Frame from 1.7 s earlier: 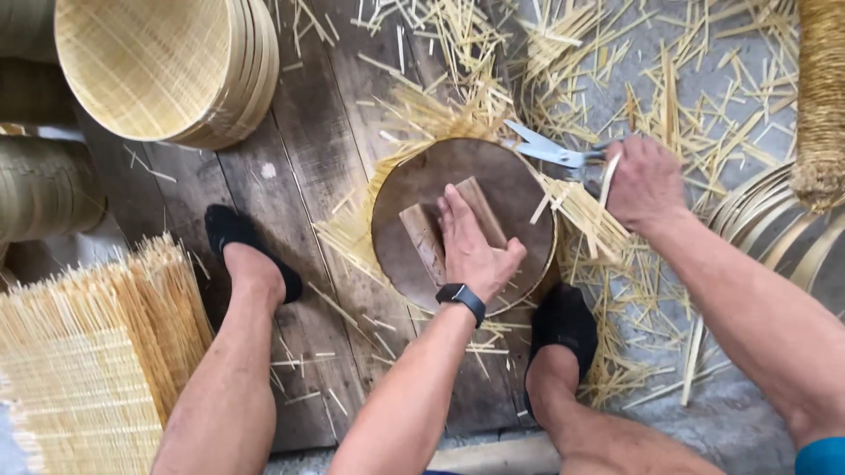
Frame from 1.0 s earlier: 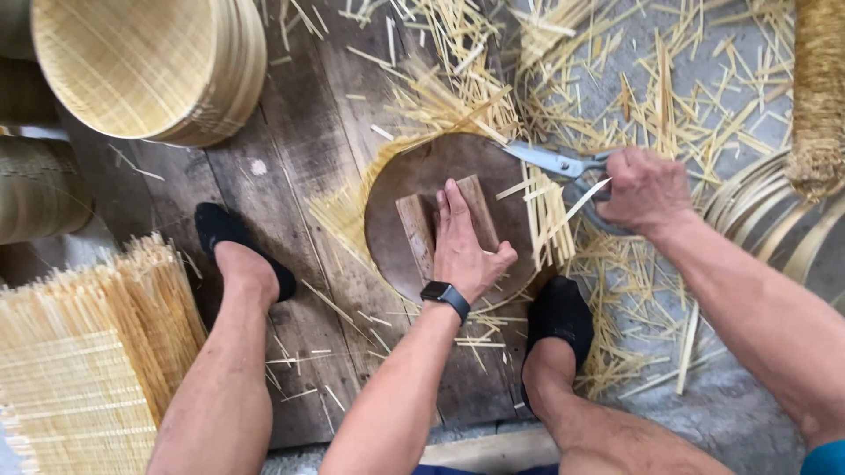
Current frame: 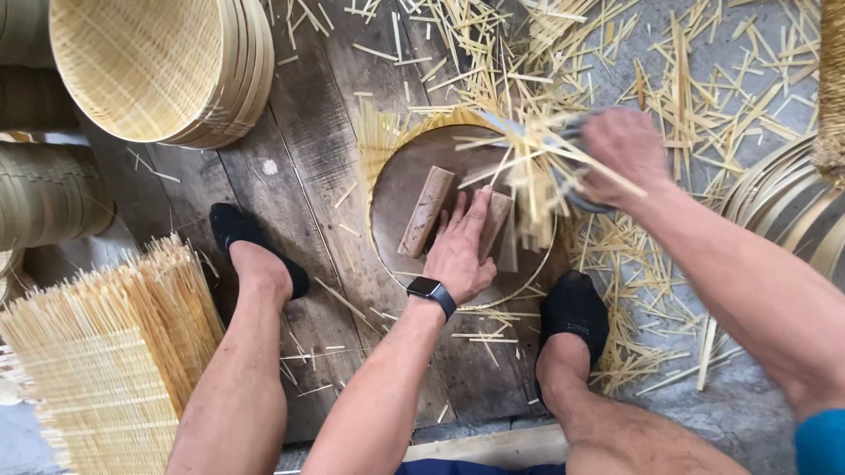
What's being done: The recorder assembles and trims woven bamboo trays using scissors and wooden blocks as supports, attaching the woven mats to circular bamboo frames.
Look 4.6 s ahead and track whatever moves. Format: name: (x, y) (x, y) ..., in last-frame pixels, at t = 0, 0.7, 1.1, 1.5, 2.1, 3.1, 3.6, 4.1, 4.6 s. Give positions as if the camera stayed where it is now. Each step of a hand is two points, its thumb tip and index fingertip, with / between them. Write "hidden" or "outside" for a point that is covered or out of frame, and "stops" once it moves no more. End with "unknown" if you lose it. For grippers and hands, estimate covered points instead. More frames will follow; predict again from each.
metal scissors: (557, 145) (592, 151) (593, 154) (593, 155) (542, 144) (669, 166) (645, 161) stops
round wooden mold with two block handles: (459, 216) (460, 212) (461, 219) (462, 220) (461, 221) (490, 240) (470, 244) (478, 241) (479, 239)
round woven bamboo tray: (458, 214) (460, 212) (461, 219) (462, 220) (461, 221) (490, 240) (469, 244) (476, 243) (480, 240)
left hand: (488, 262)/(483, 184) (463, 267)/(499, 223) (453, 270)/(496, 247) (443, 282)/(482, 264) (512, 214)/(426, 191) (481, 210)/(470, 192) (491, 157)/(482, 139) (505, 155)/(490, 149) (399, 205)/(393, 201)
right hand: (576, 152)/(603, 139) (601, 169)/(642, 163) (624, 163)/(637, 161) (611, 164)/(634, 160) (606, 152)/(625, 153) (654, 227)/(709, 191) (611, 174)/(599, 147) (565, 229)/(570, 223) (571, 246)/(575, 243)

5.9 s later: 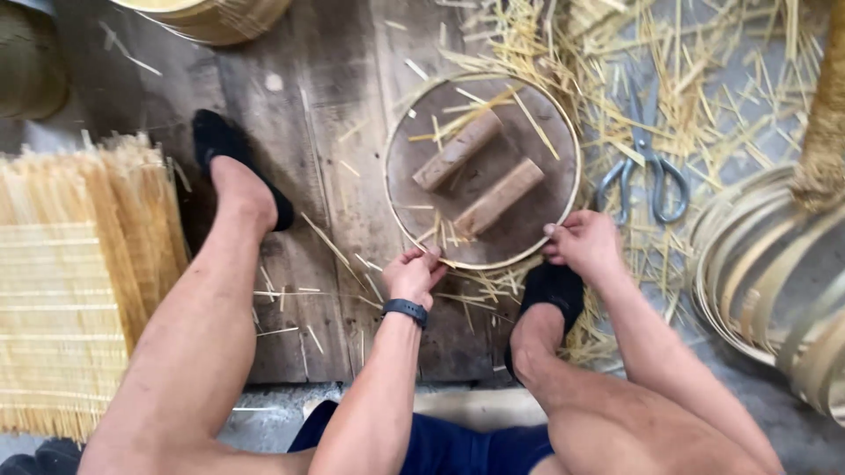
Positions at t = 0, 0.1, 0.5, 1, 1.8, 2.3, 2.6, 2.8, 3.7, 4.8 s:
round wooden mold with two block handles: (483, 172) (484, 173) (464, 158) (569, 199) (513, 190) (477, 184) (477, 184) (477, 184) (477, 184) hidden
round woven bamboo tray: (483, 172) (484, 173) (420, 131) (517, 83) (491, 151) (470, 80) outside outside outside outside
woven bamboo mat: (50, 290) (50, 290) (50, 290) (50, 290) (50, 290) (50, 290) (50, 290) (50, 290) (29, 313) (462, 181)
left hand: (429, 243)/(420, 245) (422, 241)/(413, 241) (401, 222)/(375, 177) (473, 151)/(448, 93) (422, 78)/(381, 63) (444, 208)/(464, 176) (262, 58)/(276, 25) (223, 35)/outside (156, 307)/(93, 295) (419, 219)/(371, 186)
right hand: (545, 225)/(557, 222) (536, 222)/(573, 169) (459, 183)/(471, 162) (551, 197)/(546, 181) (538, 275)/(526, 259) (546, 260)/(536, 246) (556, 266)/(549, 253) (571, 273)/(565, 262) (505, 261)/(498, 274) (568, 188)/(563, 180)

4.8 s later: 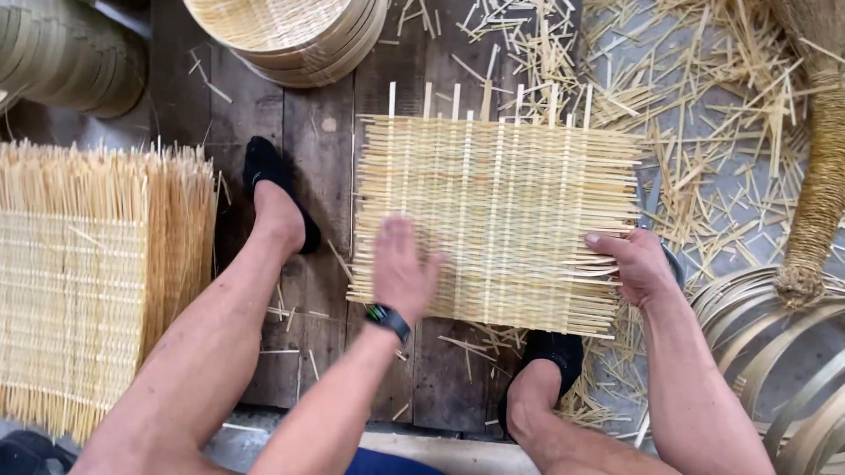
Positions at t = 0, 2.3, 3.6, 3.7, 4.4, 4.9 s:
thin bamboo hoop: hidden (612, 127) (525, 193) (512, 185) (491, 201) (494, 199)
left hand: (443, 252)/(403, 215) (425, 141)/(455, 166) (385, 158)/(404, 175) (390, 164)/(394, 166) (400, 202)/(395, 186) (406, 203)/(400, 190)

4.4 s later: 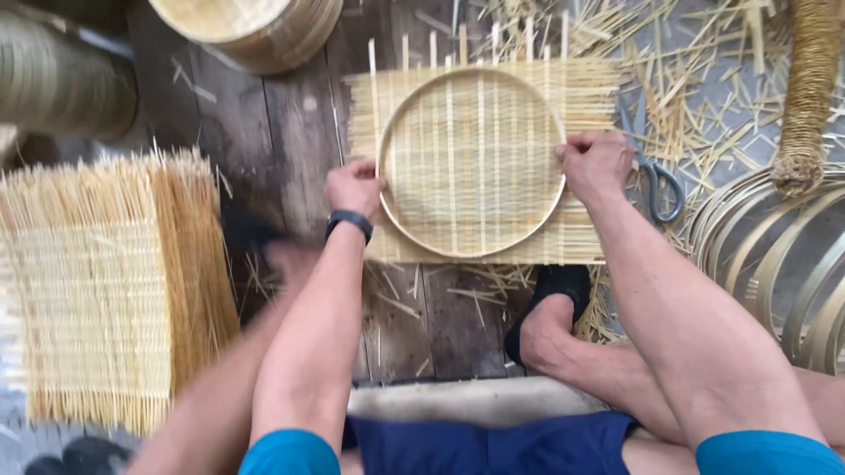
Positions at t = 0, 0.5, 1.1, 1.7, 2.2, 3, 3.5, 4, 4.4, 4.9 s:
round wooden mold with two block handles: hidden hidden hidden hidden hidden hidden hidden hidden (486, 206) (457, 177)
woven bamboo mat: (482, 161) (482, 161) (482, 161) (476, 129) (486, 148) (483, 145) (483, 126) (458, 132) (531, 226) (487, 151)
thin bamboo hoop: (471, 162) (474, 160) (471, 171) (489, 152) (485, 188) (480, 179) (477, 169) (441, 147) (448, 160) (457, 177)
left hand: (380, 175)/(373, 159) (385, 175)/(377, 162) (380, 183)/(373, 172) (465, 49)/(466, 40) (463, 64)/(472, 54) (474, 68)/(467, 80) (413, 80)/(398, 107) (399, 107)/(379, 110) (433, 264)/(422, 237) (422, 225)/(421, 166)
right hand: (560, 147)/(567, 138) (565, 150)/(573, 142) (564, 161)/(568, 154) (442, 261)/(446, 196) (466, 223)/(464, 185) (546, 73)/(546, 115) (555, 70)/(542, 119) (701, 24)/(696, 60) (619, 187)/(613, 200) (599, 177)/(595, 180)

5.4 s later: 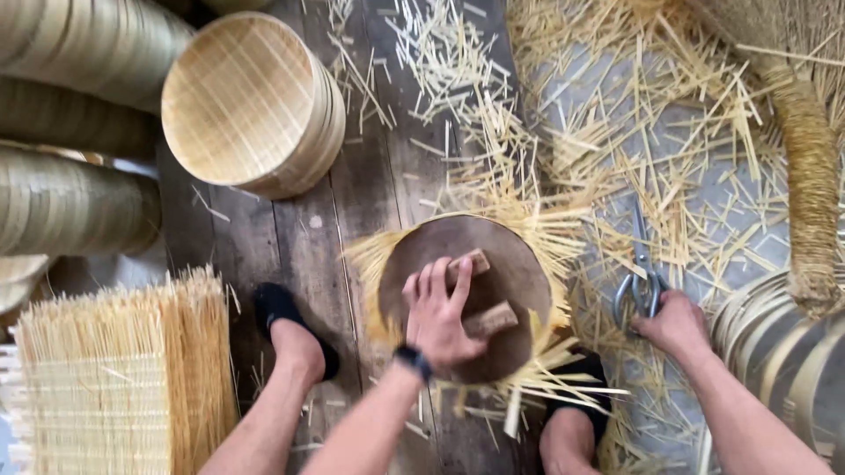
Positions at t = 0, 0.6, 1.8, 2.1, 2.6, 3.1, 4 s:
metal scissors: (642, 269) (565, 255) (561, 238) (576, 241) (565, 230) (589, 243) (582, 248)
round wooden mold with two block handles: (463, 298) (466, 277) (474, 283) (469, 283) (477, 290) (482, 290) (472, 290)
thin bamboo hoop: (463, 298) (466, 277) (474, 283) (469, 283) (477, 290) (482, 290) (472, 290)
left hand: (483, 340)/(465, 257) (514, 263)/(433, 240) (520, 303)/(465, 240) (506, 318)/(474, 244) (499, 323)/(492, 259) (480, 331)/(509, 281) (501, 267)/(422, 274)
right hand: (636, 327)/(663, 311) (566, 277)/(605, 252) (579, 249)/(613, 239) (595, 251)/(618, 245) (573, 248)/(603, 235) (598, 249)/(619, 248) (605, 257)/(618, 258)

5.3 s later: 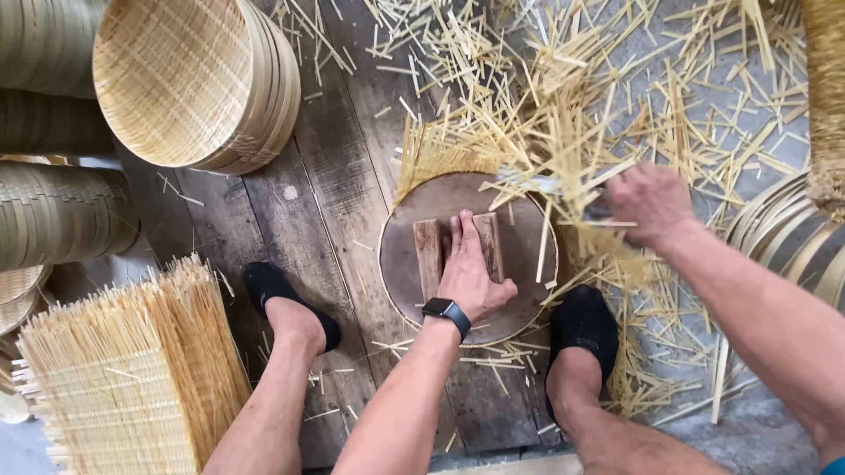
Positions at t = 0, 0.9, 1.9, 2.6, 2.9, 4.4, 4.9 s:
metal scissors: (570, 191) (558, 189) (711, 292) (670, 140) (648, 148) stops
round wooden mold with two block handles: (467, 257) (461, 252) (435, 246) (474, 247) (488, 248) (487, 230) (485, 213)
woven bamboo mat: (465, 251) (461, 252) (435, 246) (474, 247) (488, 248) (487, 230) (485, 213)
thin bamboo hoop: (467, 257) (461, 252) (435, 246) (474, 247) (488, 248) (487, 230) (485, 213)
left hand: (511, 284)/(458, 213) (481, 290)/(488, 234) (480, 238)/(454, 214) (463, 149)/(450, 142) (512, 156)/(497, 155) (412, 274)/(414, 278) (467, 290)/(469, 284)
right hand: (596, 202)/(623, 192) (579, 192)/(607, 184) (693, 295)/(730, 301) (666, 178)/(693, 163) (574, 228)/(580, 227) (574, 238)/(576, 229) (555, 243)/(551, 244)

